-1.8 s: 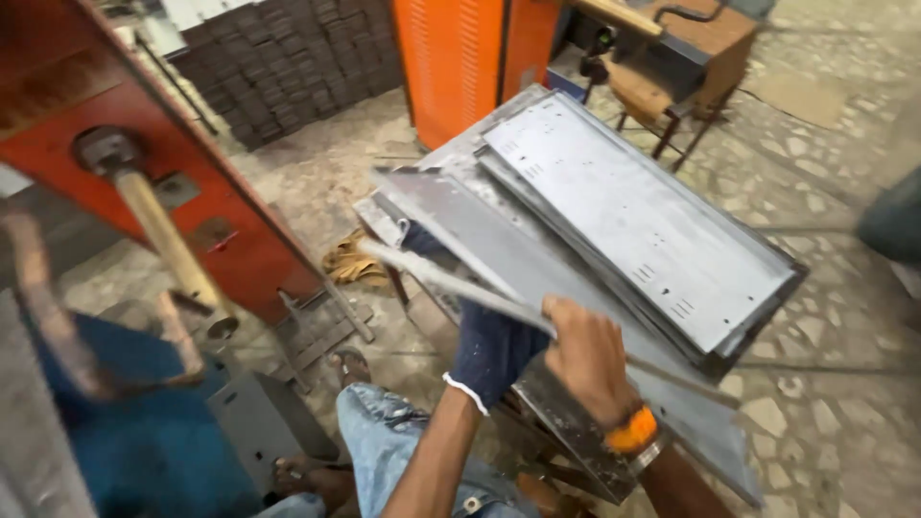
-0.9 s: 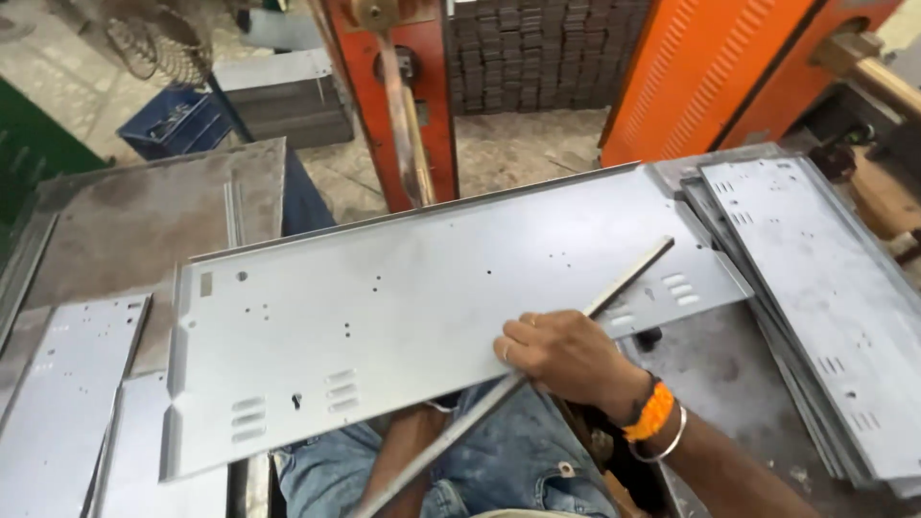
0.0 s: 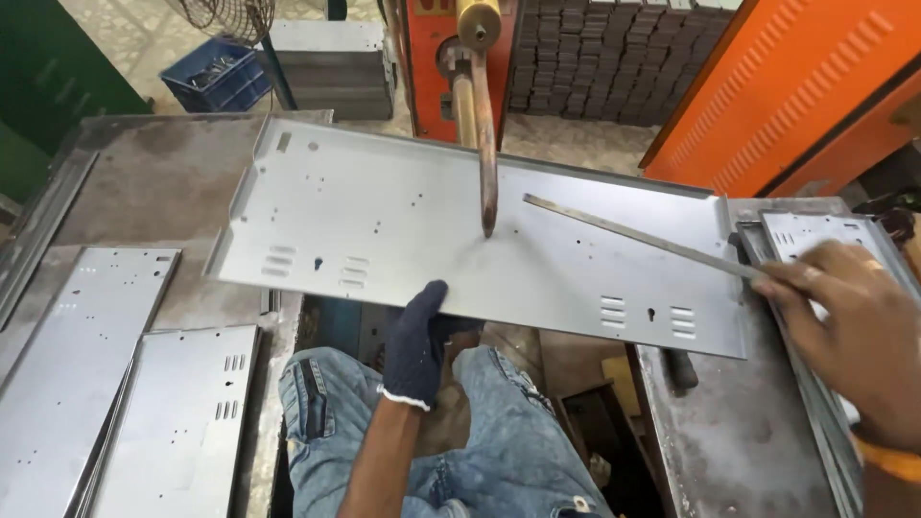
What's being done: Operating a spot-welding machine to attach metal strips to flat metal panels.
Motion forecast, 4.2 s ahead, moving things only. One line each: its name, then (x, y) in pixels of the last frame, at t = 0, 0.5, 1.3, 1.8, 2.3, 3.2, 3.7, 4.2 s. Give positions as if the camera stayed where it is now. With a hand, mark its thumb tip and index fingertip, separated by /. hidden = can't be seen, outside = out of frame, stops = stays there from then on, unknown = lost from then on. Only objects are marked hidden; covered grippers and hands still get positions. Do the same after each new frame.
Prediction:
grey metal panel with vents: (482, 245) (493, 258) (506, 246) (500, 221) (509, 252) (490, 252) (498, 257) (498, 257)
long metal spacer bar: (691, 255) (532, 196) (538, 154) (522, 151) (533, 160) (507, 163) (503, 174) (491, 170)
thin metal strip: (241, 231) (241, 231) (241, 231) (261, 223) (286, 217) (380, 194) (482, 173) (461, 168)
left hand: (436, 284)/(451, 270) (416, 263)/(430, 256) (374, 278)/(418, 274) (278, 300)/(279, 306) (287, 344)/(295, 333) (299, 205)/(289, 207) (283, 186)/(291, 178) (287, 191)/(293, 177)
right hand: (767, 279)/(775, 271) (530, 200)/(546, 183) (542, 161)/(542, 151) (551, 171)/(560, 165) (527, 169)/(526, 160) (499, 162)/(498, 166) (508, 178)/(507, 174) (491, 181)/(485, 165)

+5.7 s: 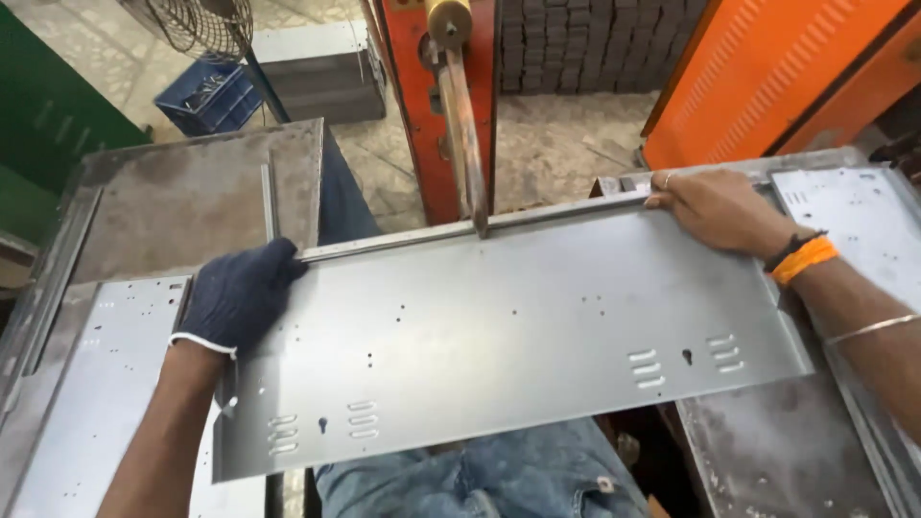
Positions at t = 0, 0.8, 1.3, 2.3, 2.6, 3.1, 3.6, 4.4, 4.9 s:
grey metal panel with vents: (511, 338) (562, 319) (588, 330) (647, 330) (639, 325) (443, 325) (400, 354) (336, 370) (302, 379)
long metal spacer bar: (497, 222) (555, 208) (580, 222) (636, 222) (629, 218) (432, 222) (397, 245) (330, 257) (293, 277)
thin metal strip: (497, 230) (555, 216) (580, 229) (638, 231) (631, 226) (432, 229) (397, 253) (330, 264) (293, 283)
left hand: (294, 269)/(284, 267) (365, 247)/(359, 239) (384, 251)/(376, 251) (446, 219)/(445, 203) (449, 206)/(452, 197) (222, 200)/(237, 239) (454, 247)/(443, 242) (394, 254)/(385, 253) (360, 271)/(346, 273)
right hand: (653, 201)/(665, 200) (604, 216)/(620, 205) (622, 223)/(637, 219) (705, 224)/(725, 215) (702, 223)/(720, 211) (571, 216)/(582, 210) (515, 235)/(544, 233) (534, 234)/(540, 217) (537, 231)/(533, 230)

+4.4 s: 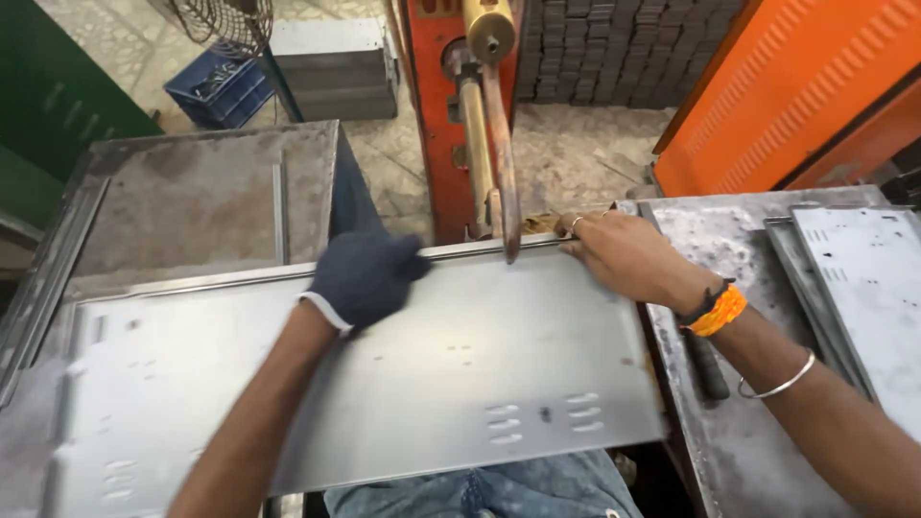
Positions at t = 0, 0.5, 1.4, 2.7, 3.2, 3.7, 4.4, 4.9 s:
grey metal panel with vents: (367, 381) (331, 389) (477, 499) (494, 500) (442, 501) outside (212, 513) (212, 513)
long metal spacer bar: (360, 265) (322, 283) (494, 392) (527, 395) (710, 380) (512, 387) (453, 399) (732, 385)
thin metal strip: (360, 272) (322, 289) (474, 401) (477, 412) (402, 431) outside outside hidden
left hand: (425, 265)/(414, 263) (389, 280)/(374, 281) (553, 394)/(542, 385) (488, 428)/(471, 408) (417, 421)/(414, 416) outside (328, 403)/(334, 381) (682, 359)/(687, 357)
right hand: (566, 251)/(572, 235) (567, 249)/(562, 247) (573, 424)/(560, 373) (550, 413)/(567, 383) (792, 416)/(806, 413) (560, 419)/(560, 401) (495, 426)/(498, 413) (731, 391)/(734, 391)

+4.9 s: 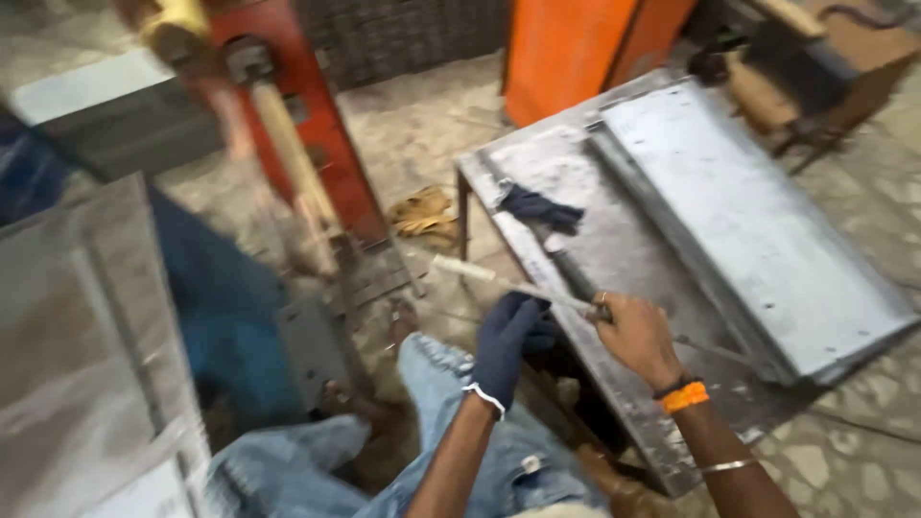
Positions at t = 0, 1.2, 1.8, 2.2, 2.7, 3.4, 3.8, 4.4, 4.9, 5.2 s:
long metal spacer bar: (590, 308) (803, 143) (759, 191) (721, 217) (776, 211) (735, 212) (796, 112) (753, 184) (836, 117) (772, 180)
smudged grey metal panel with vents: (748, 223) (783, 179) (764, 223) (730, 232) (744, 205) (745, 220) (792, 162) (739, 198) (788, 158) (778, 201)
left hand: (534, 307)/(542, 300) (582, 283)/(591, 286) (552, 304)/(563, 305) (641, 341)/(646, 299) (666, 284)/(669, 276) (687, 323)/(687, 276) (648, 313)/(647, 279) (654, 277)/(670, 259) (645, 290)/(683, 269) (645, 316)/(672, 276)
right hand: (591, 313)/(595, 312) (790, 163)/(795, 157) (753, 197)/(754, 183) (709, 221)/(705, 203) (723, 200)/(716, 198) (710, 218)/(705, 198) (804, 145)/(802, 117) (712, 194)/(707, 178) (821, 150)/(843, 127) (731, 169)/(733, 173)

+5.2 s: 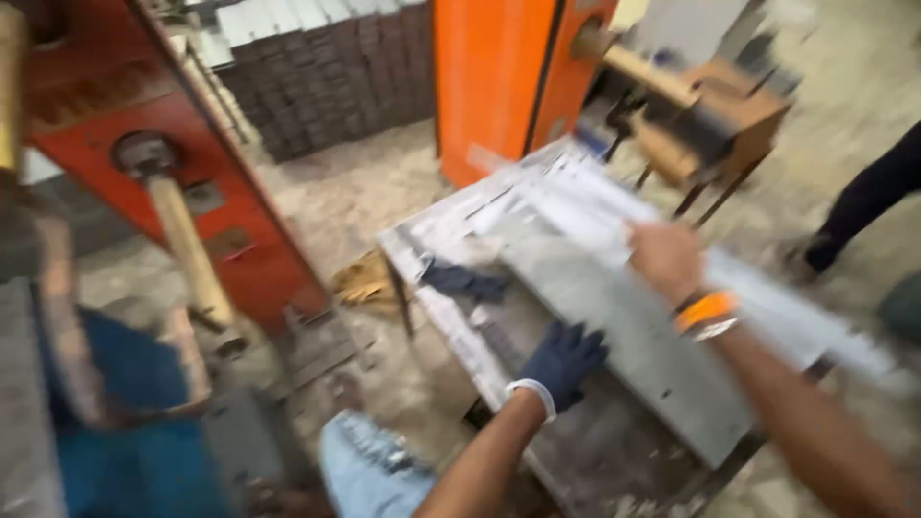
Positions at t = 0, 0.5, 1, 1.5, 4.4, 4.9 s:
long metal spacer bar: (662, 252) (528, 203) (247, 506) outside (191, 323) (158, 340)
smudged grey metal panel with vents: (669, 273) (467, 176) (173, 324) (163, 483) (221, 439) (222, 439)
left hand: (572, 399)/(592, 352) (483, 263)/(527, 240) (288, 267)/(360, 219) (291, 490)/(339, 413) outside unknown
right hand: (624, 245)/(627, 247) (553, 225)/(551, 193) (259, 463)/(234, 436) outside (214, 331)/(206, 315) (168, 338)/(174, 320)

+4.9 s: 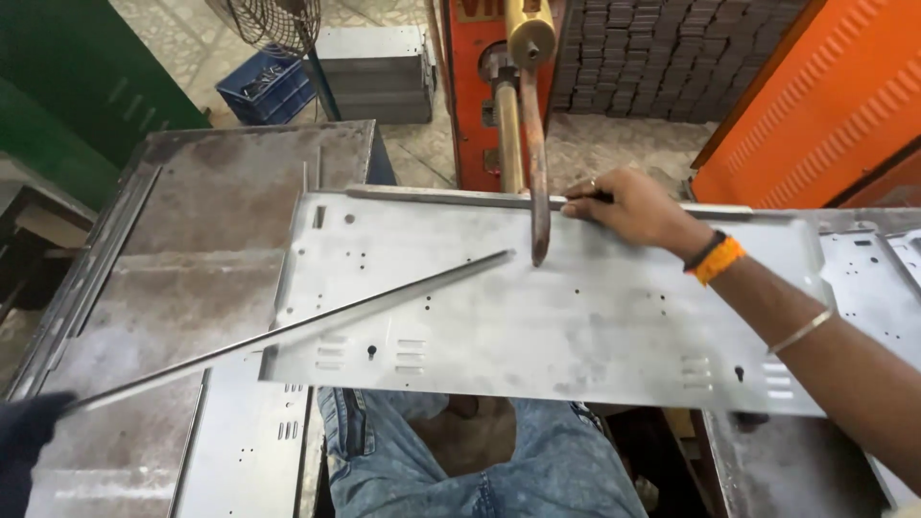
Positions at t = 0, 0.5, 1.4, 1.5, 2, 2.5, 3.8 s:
long metal spacer bar: (554, 203) (527, 204) (546, 203) (548, 200) (551, 202) (556, 196) (548, 262)
smudged grey metal panel with vents: (554, 302) (541, 307) (556, 307) (558, 303) (555, 298) (553, 299) (554, 377)
thin metal strip: (305, 273) (332, 266) (528, 216) (526, 213) (520, 214) (561, 204) (569, 278)
right hand: (569, 205)/(567, 194) (554, 203)/(550, 191) (567, 208)/(566, 193) (569, 209)/(572, 197) (568, 207)/(573, 193) (593, 197)/(603, 196) (743, 275)/(745, 271)

